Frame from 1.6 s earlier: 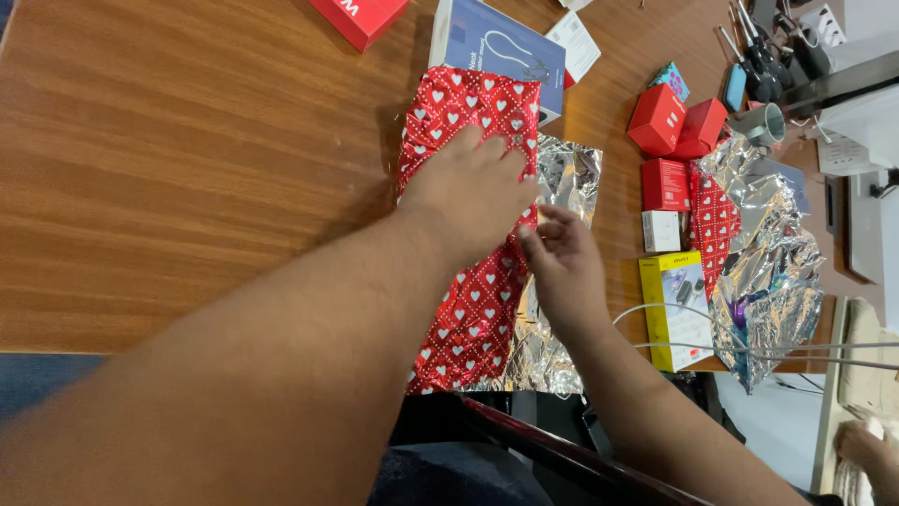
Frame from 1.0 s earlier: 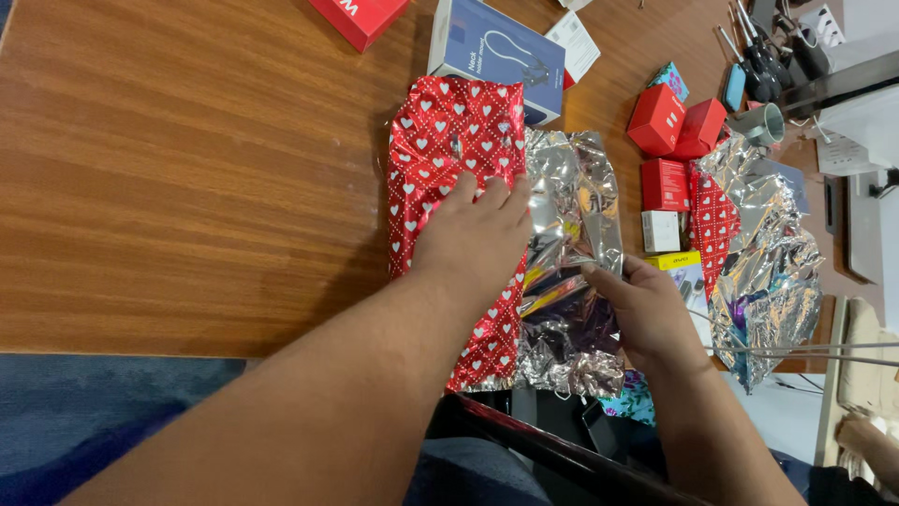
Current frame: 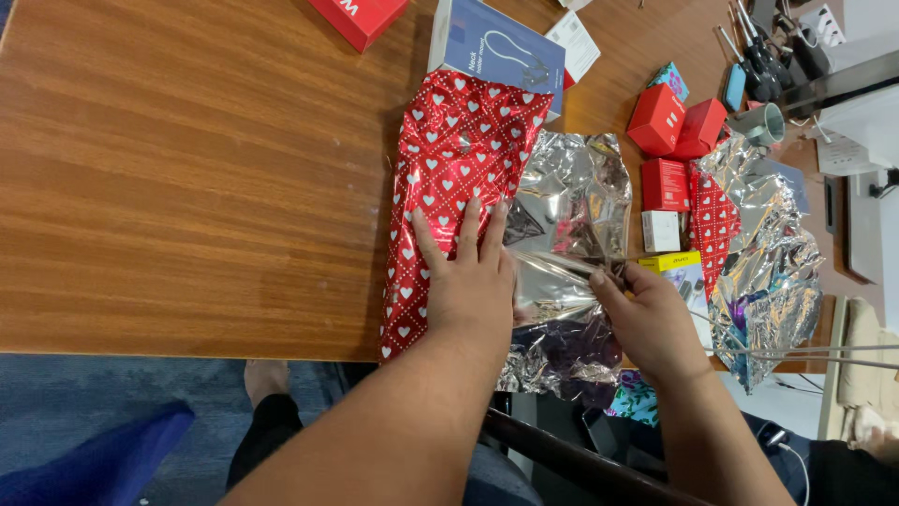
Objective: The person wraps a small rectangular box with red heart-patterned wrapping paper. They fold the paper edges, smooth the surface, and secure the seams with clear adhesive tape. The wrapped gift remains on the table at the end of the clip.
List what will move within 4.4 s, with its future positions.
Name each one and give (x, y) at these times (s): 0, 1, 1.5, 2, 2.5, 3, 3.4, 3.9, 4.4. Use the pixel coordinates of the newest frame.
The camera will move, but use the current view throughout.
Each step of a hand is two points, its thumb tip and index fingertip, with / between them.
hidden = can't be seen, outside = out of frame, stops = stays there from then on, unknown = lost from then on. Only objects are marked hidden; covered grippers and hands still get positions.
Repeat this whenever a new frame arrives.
box in red heart-patterned wrapping paper: (494, 232) (470, 226) (467, 237) stops
left hand: (518, 310)/(503, 243) (494, 244)/(501, 203) (427, 254)/(403, 245) (428, 254)/(413, 243) (424, 228)/(412, 240) (446, 205)/(420, 193) (443, 153)/(429, 150) (451, 134)/(407, 101) (457, 127)/(441, 109)
right hand: (594, 277)/(592, 286) (493, 255)/(488, 243) (452, 265)/(453, 254) (436, 266)/(423, 257) (431, 289)/(420, 254) (458, 294)/(448, 258) (448, 289)/(444, 263) (450, 302)/(445, 267) (448, 304)/(444, 265)

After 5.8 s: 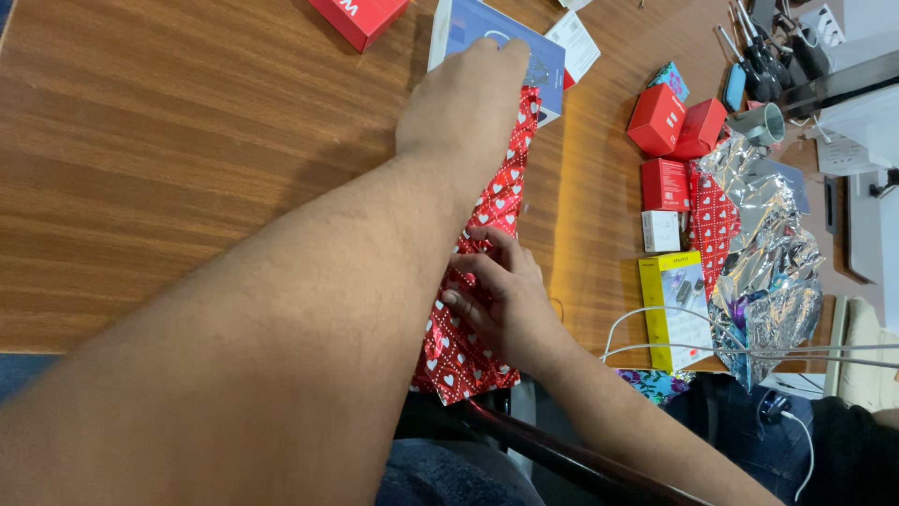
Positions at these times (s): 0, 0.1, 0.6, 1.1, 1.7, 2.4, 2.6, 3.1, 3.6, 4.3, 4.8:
box in red heart-patterned wrapping paper: (475, 242) (475, 242) (467, 240) (470, 238) (470, 235) (472, 224) (476, 213) (478, 214) (477, 211) (482, 211) (482, 217)
left hand: (492, 94)/(501, 67) (497, 66)/(506, 30) (512, 250)/(514, 208) (510, 198)/(500, 154) (497, 200)/(509, 170) (499, 234)/(520, 196) (503, 221)/(525, 186) (511, 231)/(535, 201) (460, 217)/(422, 170) (465, 229)/(446, 233) (449, 237)/(441, 230)
right hand: (446, 299)/(450, 267) (447, 300)/(450, 264) (452, 300)/(454, 266) (451, 324)/(451, 262) (445, 319)/(453, 262) (456, 348)/(495, 280) (451, 352)/(467, 299) (517, 315)/(548, 276) (491, 296)/(509, 245) (449, 313)/(457, 257) (524, 235)/(536, 219)

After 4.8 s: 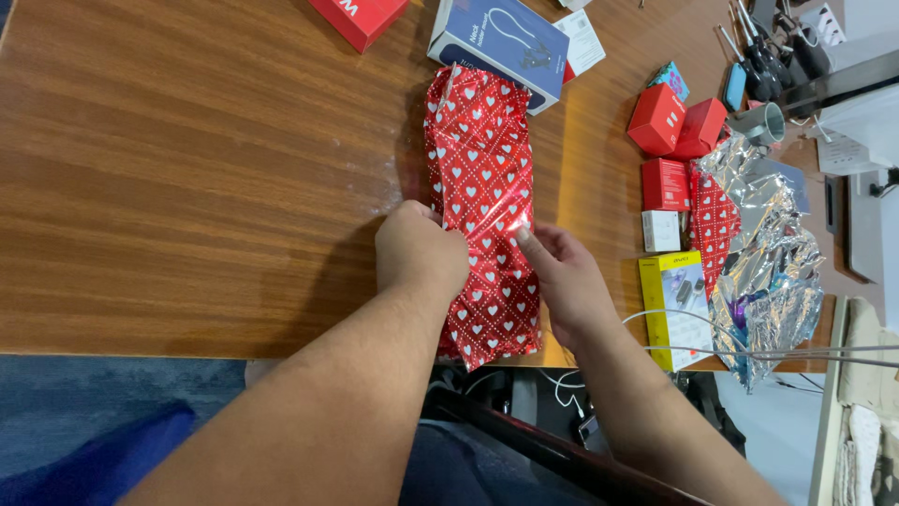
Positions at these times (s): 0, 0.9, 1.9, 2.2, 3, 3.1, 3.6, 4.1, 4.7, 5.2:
box in red heart-patterned wrapping paper: (483, 216) (485, 217) (480, 225) (483, 224) (496, 233) (510, 229) (513, 240) (486, 208) (455, 216) (467, 210)
left hand: (450, 237)/(442, 229) (441, 237)/(429, 243) (457, 238)/(422, 244) (446, 233)/(419, 208) (480, 208)/(466, 192) (494, 200)/(484, 191) (531, 179)/(513, 167) (465, 127)/(394, 106) (430, 136)/(415, 130) (441, 127)/(456, 133)
right hand: (525, 235)/(536, 219) (509, 248)/(517, 220) (497, 256)/(512, 234) (500, 258)/(508, 235) (532, 250)/(501, 237) (541, 248)/(508, 237) (535, 261)/(518, 247) (516, 237)/(492, 215) (484, 237)/(470, 217) (498, 187)/(475, 167)

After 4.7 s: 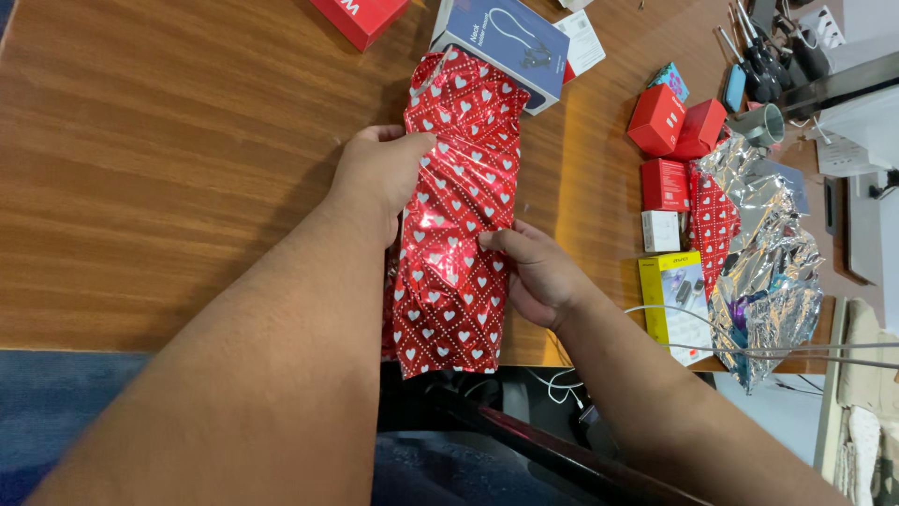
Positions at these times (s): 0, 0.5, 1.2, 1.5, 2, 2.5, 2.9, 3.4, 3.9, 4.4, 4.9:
box in red heart-patterned wrapping paper: (457, 215) (468, 209) (456, 229) (455, 248) (452, 261) (460, 266) (468, 269) (467, 262) (474, 257) (465, 258) (471, 228)
left hand: (431, 135)/(417, 129) (442, 125)/(458, 132) (479, 127)/(478, 122) (487, 127)/(496, 116) (478, 173)/(490, 159) (483, 192)/(505, 170) (489, 199)/(502, 194) (461, 217)/(520, 189) (469, 207)/(508, 188) (500, 160)/(511, 156) (492, 129)/(497, 128)
right hand: (485, 236)/(471, 216) (500, 185)/(476, 166) (500, 173)/(469, 171) (504, 160)/(478, 164) (488, 176)/(473, 171) (482, 166)/(466, 165) (492, 178)/(477, 169) (500, 175)/(479, 172) (543, 178)/(529, 170) (461, 278)/(462, 231) (397, 310)/(405, 234)

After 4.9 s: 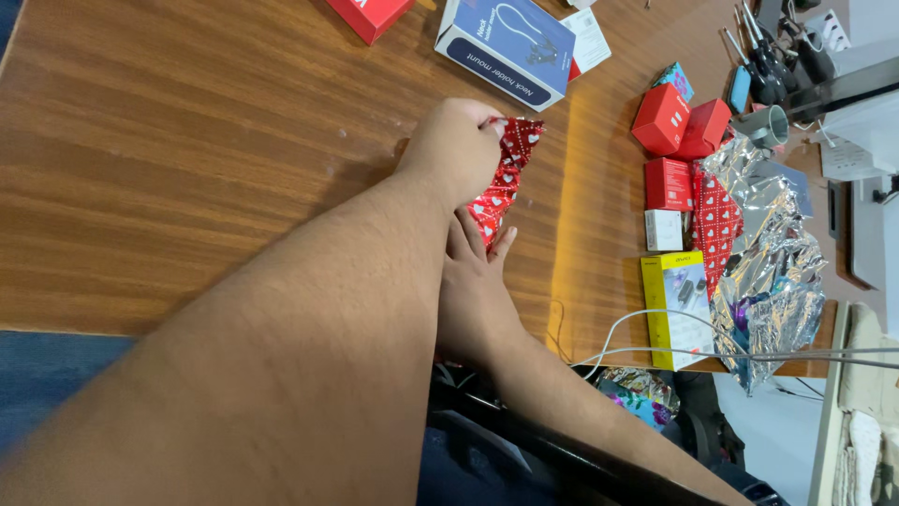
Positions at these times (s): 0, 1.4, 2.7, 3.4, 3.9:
box in red heart-patterned wrapping paper: (475, 222) (479, 225) (456, 241) (450, 244) (448, 251)
left hand: (498, 122)/(503, 122) (499, 197)/(479, 187) (484, 196)/(474, 191) (458, 198)/(465, 196) (443, 220)/(424, 178)
right hand: (399, 303)/(408, 227) (422, 310)/(419, 245) (454, 283)/(458, 271) (498, 210)/(508, 185) (482, 214)/(488, 209)

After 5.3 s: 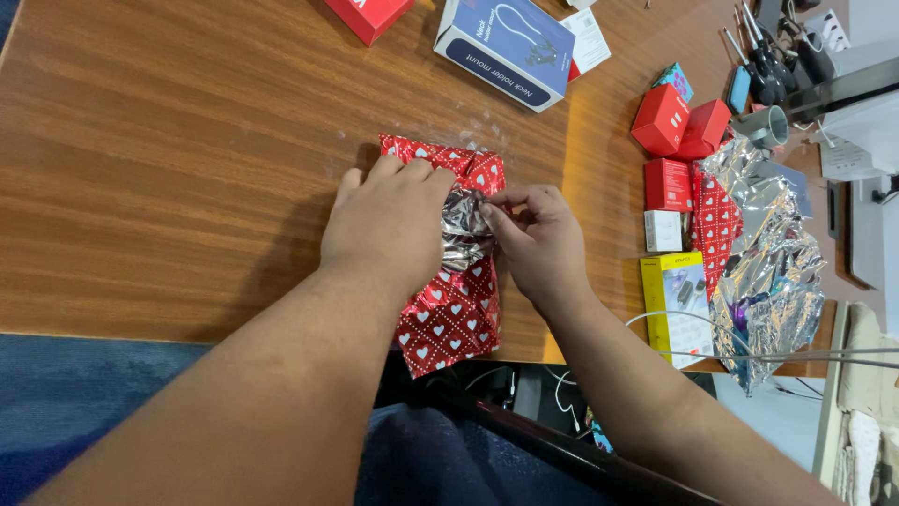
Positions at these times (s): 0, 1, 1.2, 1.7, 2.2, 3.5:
box in red heart-patterned wrapping paper: (445, 254) (447, 257) (447, 257) (445, 255) (440, 243) (439, 231)
left hand: (425, 220)/(443, 187) (432, 236)/(432, 234) (444, 251)/(430, 229) (427, 274)/(441, 212) (418, 346)/(454, 319) (408, 356)/(408, 346)
right hand: (485, 211)/(493, 207) (497, 240)/(498, 232) (488, 247)/(499, 230) (467, 261)/(476, 244) (467, 252)/(474, 238) (471, 234)/(480, 228)

